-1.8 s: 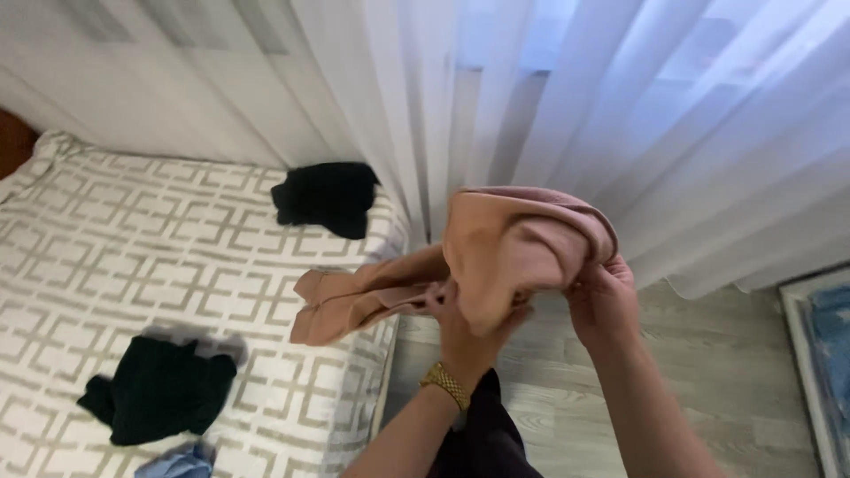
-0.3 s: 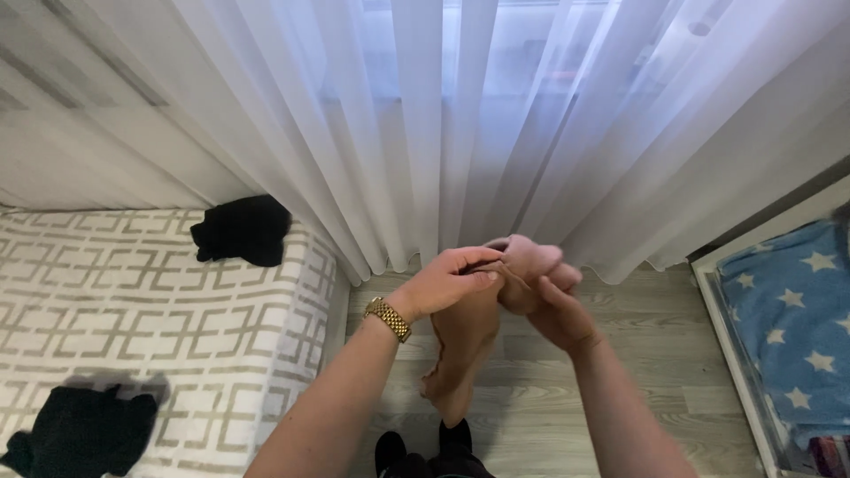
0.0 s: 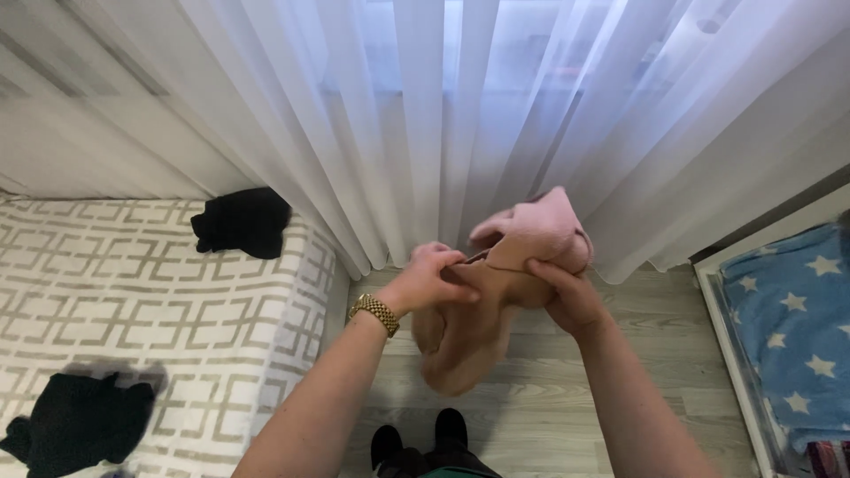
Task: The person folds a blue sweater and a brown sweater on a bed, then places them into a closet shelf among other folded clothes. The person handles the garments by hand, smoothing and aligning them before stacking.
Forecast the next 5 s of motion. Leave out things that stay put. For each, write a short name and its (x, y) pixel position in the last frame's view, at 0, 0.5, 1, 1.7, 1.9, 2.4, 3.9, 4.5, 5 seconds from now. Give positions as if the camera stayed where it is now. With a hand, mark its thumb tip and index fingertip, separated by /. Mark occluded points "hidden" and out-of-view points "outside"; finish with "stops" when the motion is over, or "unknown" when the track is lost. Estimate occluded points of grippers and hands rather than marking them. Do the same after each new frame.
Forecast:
pinkish brown sweater: (498, 285) (500, 283) (458, 278) (229, 208) (89, 153) (214, 265) (258, 295) (258, 297) (262, 310)
left hand: (477, 302)/(473, 270) (456, 297)/(447, 285) (409, 286)/(423, 266) (163, 200)/(196, 167) outside/(30, 132) (219, 335)/(229, 330) (277, 366)/(281, 363) (296, 395)/(282, 383) (300, 424)/(286, 407)
right hand: (528, 264)/(525, 238) (546, 263)/(543, 237) (505, 253)/(495, 224) (279, 147)/(266, 119) (147, 99)/(127, 79) (198, 248)/(208, 202) (312, 321)/(329, 314) (326, 336)/(323, 325) (346, 356)/(339, 344)

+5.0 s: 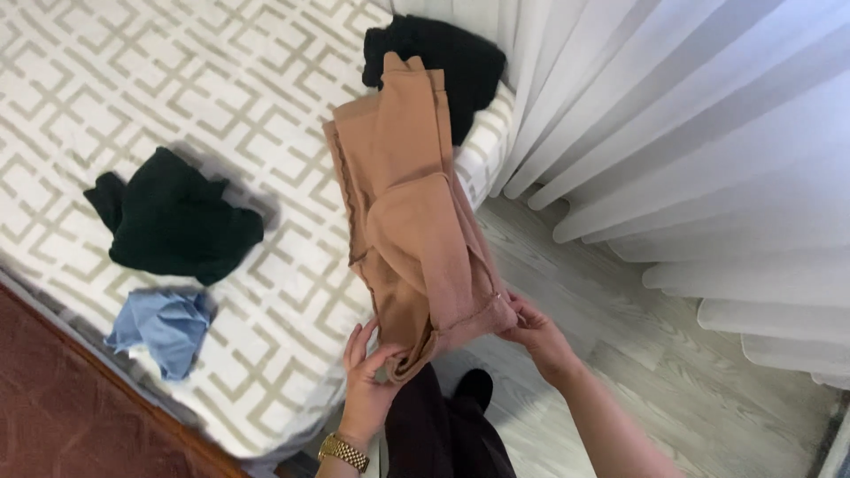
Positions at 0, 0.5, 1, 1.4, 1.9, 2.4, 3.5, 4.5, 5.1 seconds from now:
pinkish brown sweater: (412, 219) (418, 221) (410, 202) (408, 170) (410, 166) (420, 173) stops
left hand: (409, 372)/(405, 350) (417, 363)/(406, 345) (371, 232)/(360, 225) (344, 134)/(343, 142) (378, 181)/(358, 147) (418, 186)/(407, 161) (420, 181)/(409, 153) (445, 184)/(430, 164) (446, 177)/(432, 162)
right hand: (496, 332)/(493, 313) (509, 322)/(514, 313) (469, 216)/(471, 198) (438, 123)/(453, 113) (435, 158)/(439, 130) (424, 181)/(432, 153) (430, 170)/(430, 144) (410, 143)/(429, 111) (409, 133)/(427, 106)

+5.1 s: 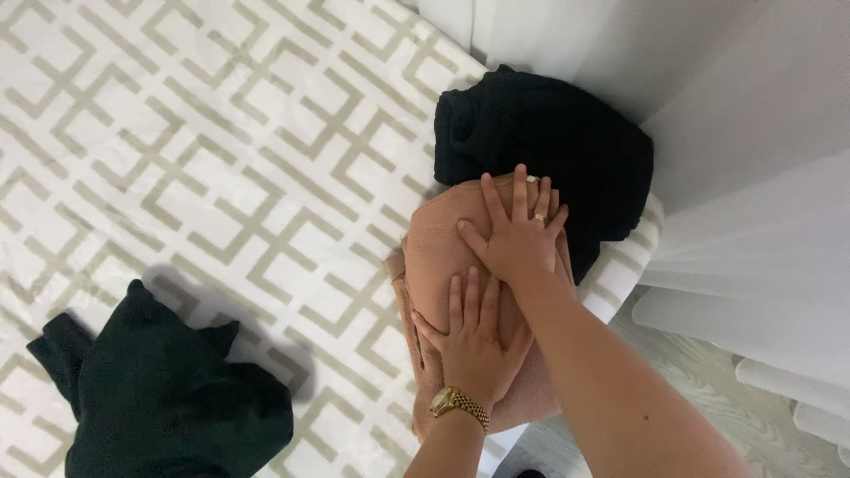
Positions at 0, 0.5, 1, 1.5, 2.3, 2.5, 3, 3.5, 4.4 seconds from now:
pinkish brown sweater: (482, 295) (488, 295) (482, 298) (471, 305) (531, 431) (569, 458) outside outside outside
left hand: (527, 318)/(498, 274) (504, 328)/(494, 288) (456, 339)/(431, 306) (444, 351)/(403, 333) (485, 477)/(484, 422) outside/(494, 408) outside/(650, 477) outside unknown
right hand: (462, 222)/(487, 174) (484, 250)/(508, 201) (501, 305)/(533, 255) (515, 323)/(559, 278) (604, 441)/(585, 421) outside/(638, 445) outside outside outside

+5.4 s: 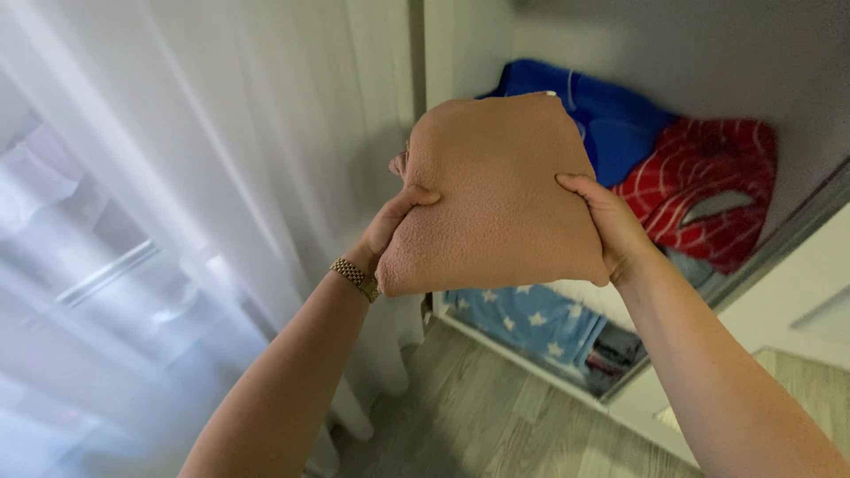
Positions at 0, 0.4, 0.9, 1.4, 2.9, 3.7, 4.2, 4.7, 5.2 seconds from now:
pinkish brown sweater: (494, 197) (520, 119) outside outside hidden hidden outside outside outside
left hand: (434, 198)/(446, 175) (463, 115)/(488, 109) outside outside outside outside outside outside outside
right hand: (548, 175)/(546, 181) (588, 88)/(574, 107) outside outside unknown

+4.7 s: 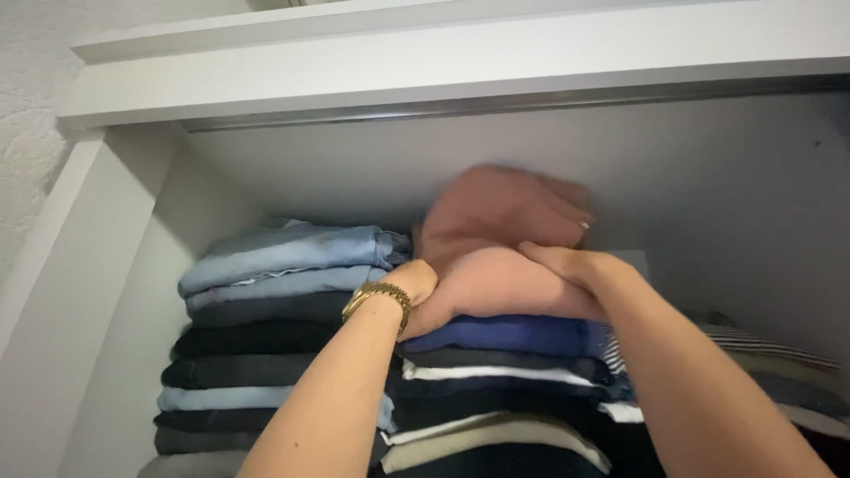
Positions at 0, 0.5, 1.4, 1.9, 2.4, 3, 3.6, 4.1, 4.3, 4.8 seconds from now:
pinkish brown sweater: (502, 252) (496, 272) (505, 285) (530, 281) (523, 274) (466, 265) (465, 266) (464, 263) (476, 265) (496, 300)
left hand: (427, 244)/(417, 255) (420, 260)/(415, 270) (479, 273)/(469, 275) (485, 248)/(474, 254) (489, 244)/(473, 247) (420, 308)/(420, 258) (363, 283)/(380, 280) (424, 301)/(434, 255) (447, 282)/(449, 250) (457, 289)/(454, 302)
right hand: (533, 241)/(555, 245) (507, 231)/(532, 236) (459, 259)/(449, 247) (475, 287)/(487, 240) (491, 253)/(545, 261) (498, 316)/(485, 244) (550, 305)/(525, 273) (507, 308)/(487, 267) (485, 277)/(480, 244) (467, 273)/(476, 289)

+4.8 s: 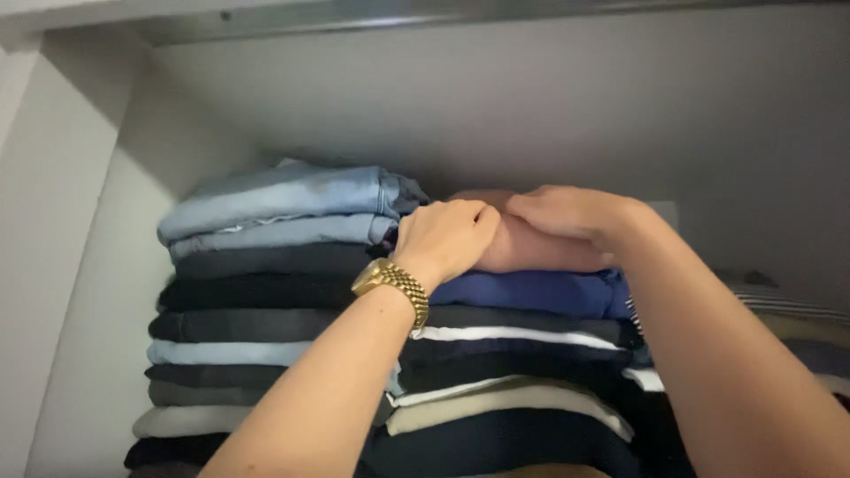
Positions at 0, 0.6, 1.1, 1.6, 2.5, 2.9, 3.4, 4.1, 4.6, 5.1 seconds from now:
pinkish brown sweater: (525, 236) (514, 223) (483, 200) (526, 202) (526, 202) (526, 202) (526, 202) hidden hidden hidden
left hand: (492, 211)/(486, 229) (483, 200)/(471, 227) (455, 230)/(420, 215) (432, 319)/(408, 257) (461, 418)/(413, 355) outside/(395, 406) outside outside unknown
right hand: (500, 195)/(508, 216) (489, 187)/(499, 199) (487, 196)/(482, 168) (479, 333)/(467, 285) (485, 424)/(463, 352) (488, 468)/(471, 383) outside/(455, 477) outside unknown

